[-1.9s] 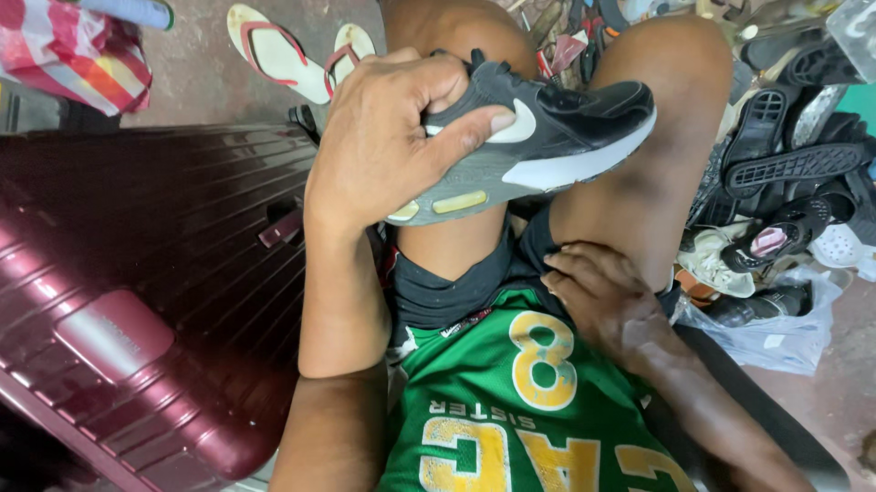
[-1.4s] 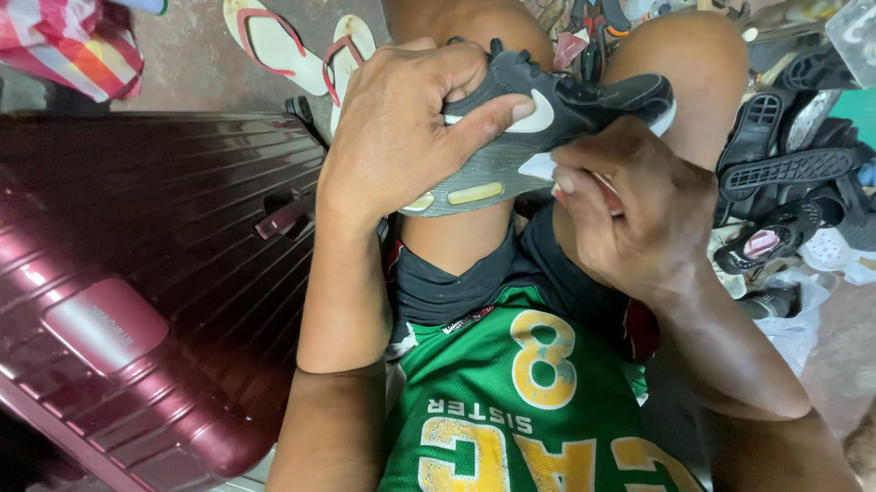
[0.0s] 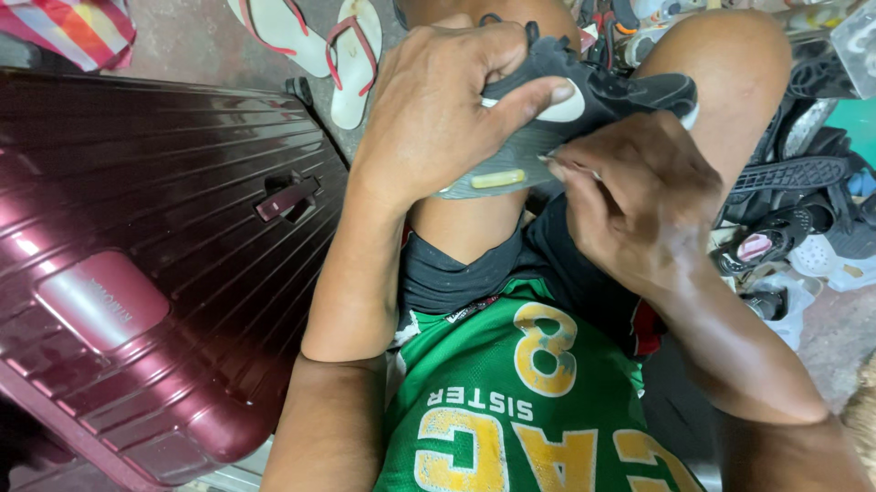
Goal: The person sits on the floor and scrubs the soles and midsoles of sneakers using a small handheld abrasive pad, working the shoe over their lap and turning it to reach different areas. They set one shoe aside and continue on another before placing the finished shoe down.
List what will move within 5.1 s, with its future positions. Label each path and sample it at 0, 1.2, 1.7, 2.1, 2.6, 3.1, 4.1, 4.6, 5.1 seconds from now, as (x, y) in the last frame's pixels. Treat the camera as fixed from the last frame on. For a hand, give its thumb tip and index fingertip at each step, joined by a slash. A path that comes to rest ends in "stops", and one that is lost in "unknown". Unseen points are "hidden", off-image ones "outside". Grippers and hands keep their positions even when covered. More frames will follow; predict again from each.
black and grey Nike sneaker: (545, 120) (500, 20) (598, 1) (649, 50) (699, 98) (615, 95) (597, 96) stops
small red sandpaper piece: (575, 167) (717, 173) (713, 151) (710, 163) (744, 207) (698, 202) (733, 182) (691, 211) (691, 218)
left hand: (564, 93)/(496, 87) outside outside (569, 19)/(648, 25) (655, 220)/(650, 93) (610, 206)/(594, 129) (579, 174)/(584, 129) (609, 199)/(580, 143) (610, 195)/(589, 137)
right hand: (556, 152)/(563, 150) (720, 174)/(722, 161) (701, 147)/(722, 132) (696, 156)/(721, 141) (726, 202)/(733, 202) (677, 194)/(687, 200) (706, 182)/(723, 178) (670, 198)/(683, 202) (667, 192)/(685, 198)

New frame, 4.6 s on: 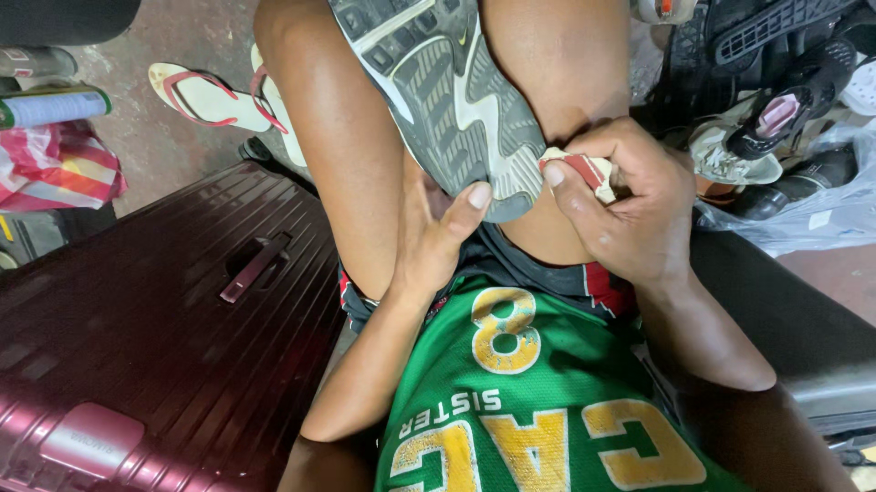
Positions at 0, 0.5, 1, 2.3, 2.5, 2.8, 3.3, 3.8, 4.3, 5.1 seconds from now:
black and grey Nike sneaker: (438, 89) (434, 87) (434, 87) (436, 95) (431, 93) (428, 92) (427, 92) (427, 95) (439, 104) (449, 103)
small red sandpaper piece: (580, 171) (576, 183) (567, 161) (574, 188) (567, 172) (567, 170) (605, 138) (575, 188) (579, 211) (569, 211)
right hand: (552, 166)/(569, 164) (541, 164)/(560, 164) (539, 150)/(562, 149) (537, 169)/(561, 164) (539, 165)/(561, 165) (538, 163)/(558, 168) (576, 140)/(593, 136) (539, 171)/(552, 167) (551, 205)/(569, 194) (539, 202)/(565, 199)

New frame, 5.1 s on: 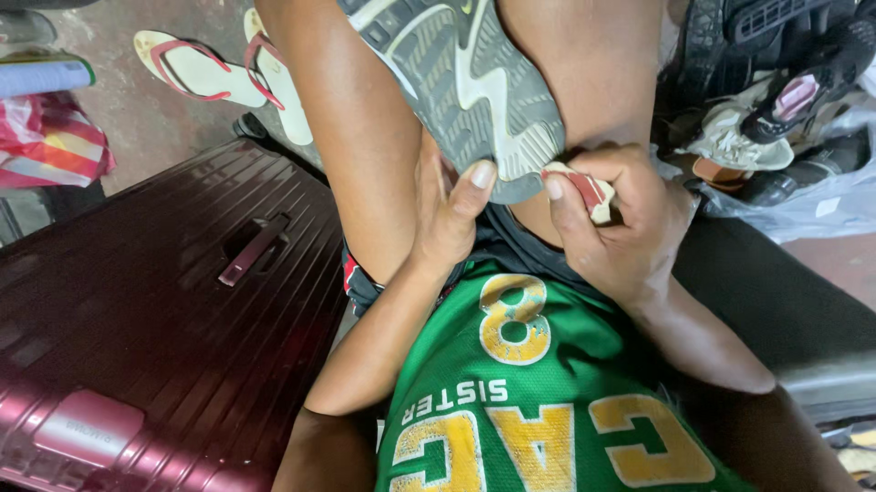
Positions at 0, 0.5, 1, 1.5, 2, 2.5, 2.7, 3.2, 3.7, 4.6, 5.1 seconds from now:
black and grey Nike sneaker: (458, 71) (457, 77) (458, 80) (459, 82) (455, 72) (458, 48) (455, 55) (473, 104) (474, 100) (528, 27) (496, 97)
small red sandpaper piece: (583, 189) (584, 194) (580, 190) (585, 206) (567, 150) (570, 184) (629, 141) (588, 154) (567, 161) hidden hidden
left hand: (487, 173)/(474, 105) (487, 171)/(468, 106) (486, 171)/(477, 104) (484, 173)/(469, 104) (496, 197)/(467, 104) (509, 191)/(466, 95) (493, 204)/(458, 90) (479, 268)/(488, 129) (492, 259)/(445, 128) (526, 187)/(436, 104) (460, 109)/(464, 74)
right hand: (552, 179)/(579, 176) (544, 172)/(567, 171) (545, 180)/(567, 175) (549, 191)/(570, 180) (537, 148)/(551, 134) (538, 168)/(551, 165) (600, 140)/(607, 132) (530, 163)/(555, 126) (510, 170)/(535, 148) (521, 135)/(519, 58) (565, 57)/(457, 102)

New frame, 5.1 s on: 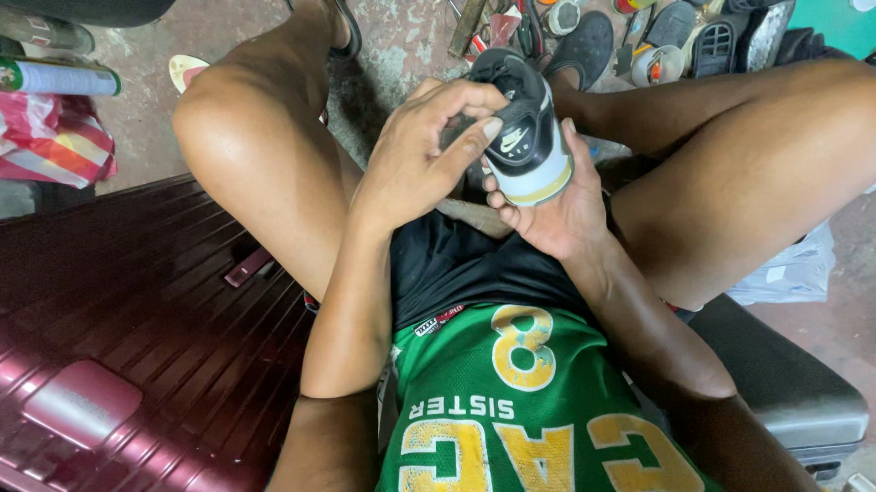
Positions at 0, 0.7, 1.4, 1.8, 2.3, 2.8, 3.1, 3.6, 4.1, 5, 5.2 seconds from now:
black and grey Nike sneaker: (520, 126) (567, 121) (526, 132) (499, 150) (472, 133) (491, 134) (454, 168) (435, 165) (482, 122) (488, 128) (511, 95)
left hand: (494, 129)/(500, 103) (421, 54)/(405, 10) (453, 68)/(466, 20) (450, 78)/(480, 42) (402, 58)/(442, 18) (391, 68)/(428, 26) (409, 83)/(511, 61) (422, 85)/(506, 73) (380, 71)/(437, 28) (476, 151)/(431, 45) (383, 132)/(406, 112)
right hand: (575, 104)/(485, 130) (580, 163)/(526, 178) (567, 156)/(497, 158) (625, 128)/(587, 109) (664, 103)/(655, 126) (582, 179)/(495, 174) (495, 266)/(463, 207) (447, 297)/(455, 194) (489, 254)/(502, 151) (516, 243)/(506, 154) (525, 197)/(521, 125)

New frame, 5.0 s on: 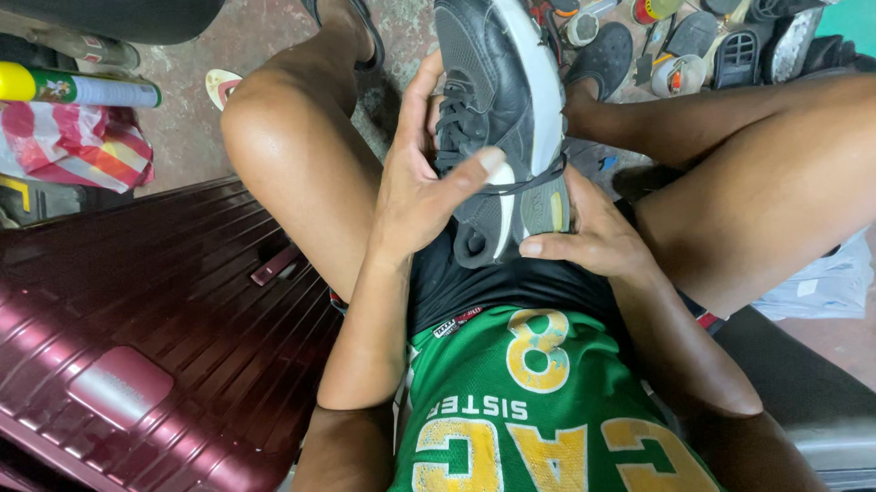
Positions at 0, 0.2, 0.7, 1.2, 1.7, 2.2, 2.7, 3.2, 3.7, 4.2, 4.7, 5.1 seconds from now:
black and grey Nike sneaker: (501, 134) (525, 102) (489, 90) (400, 51) outside outside outside (535, 126) (540, 110) (531, 93) (537, 99) (537, 99)
small red sandpaper piece: hidden hidden (508, 172) (508, 172) (540, 166) (594, 157) (700, 138) (690, 169) (622, 105) (608, 100) (597, 190) (633, 216)
left hand: (488, 155)/(447, 55) (400, 136)/(423, 118) (428, 66)/(404, 102) (391, 40)/(388, 47) (385, 73)/(380, 67) (424, 50)/(418, 52) (165, 100)/outside (526, 219)/(511, 211) (546, 196)/(528, 181) (552, 189)/(521, 188) (586, 212)/(565, 172) (593, 242)/(596, 191)
right hand: (528, 247)/(520, 160) (537, 201)/(534, 132) (467, 104)/(507, 79) (493, 29)/(460, 31) (464, 144)/(476, 156) (436, 110)/(431, 110) (692, 120)/(727, 89) (679, 168)/(681, 158) (618, 107)/(615, 97) (601, 99)/(611, 90) (606, 172)/(602, 176) (612, 201)/(638, 203)

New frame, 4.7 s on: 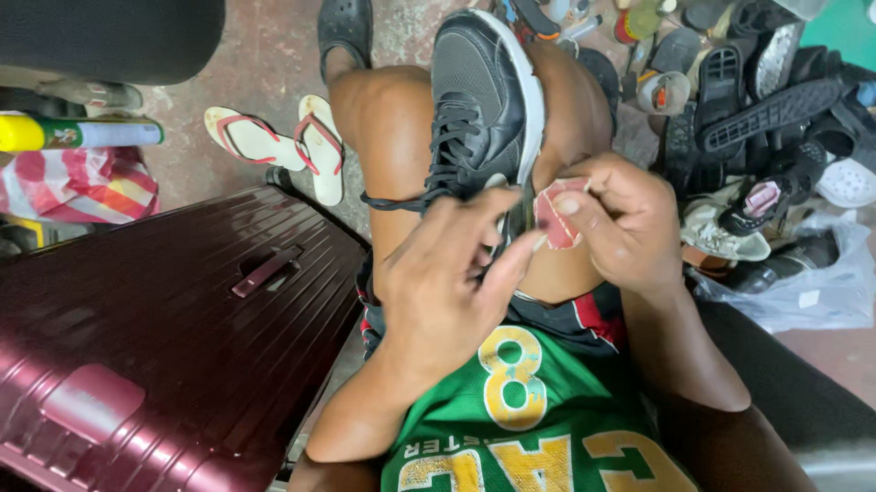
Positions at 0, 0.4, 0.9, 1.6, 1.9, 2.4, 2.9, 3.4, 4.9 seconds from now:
small red sandpaper piece: (561, 212) (589, 241) (590, 231) (577, 257) (564, 193) (554, 156) (552, 164) (553, 156) (562, 163)
left hand: (534, 242)/(510, 205) (546, 270)/(542, 223) (556, 255)/(536, 218) (542, 284)/(554, 268) (481, 245)/(446, 230) (513, 221)/(469, 157) (518, 211)/(477, 156) (520, 209)/(480, 156) (527, 209)/(490, 153)
right hand: (566, 196)/(564, 199) (566, 228)/(588, 231) (619, 227)/(608, 197) (560, 271)/(553, 245) (561, 180)/(560, 179) (544, 133)/(553, 133) (541, 135)/(553, 139) (543, 140)/(553, 140) (547, 140)/(561, 139)

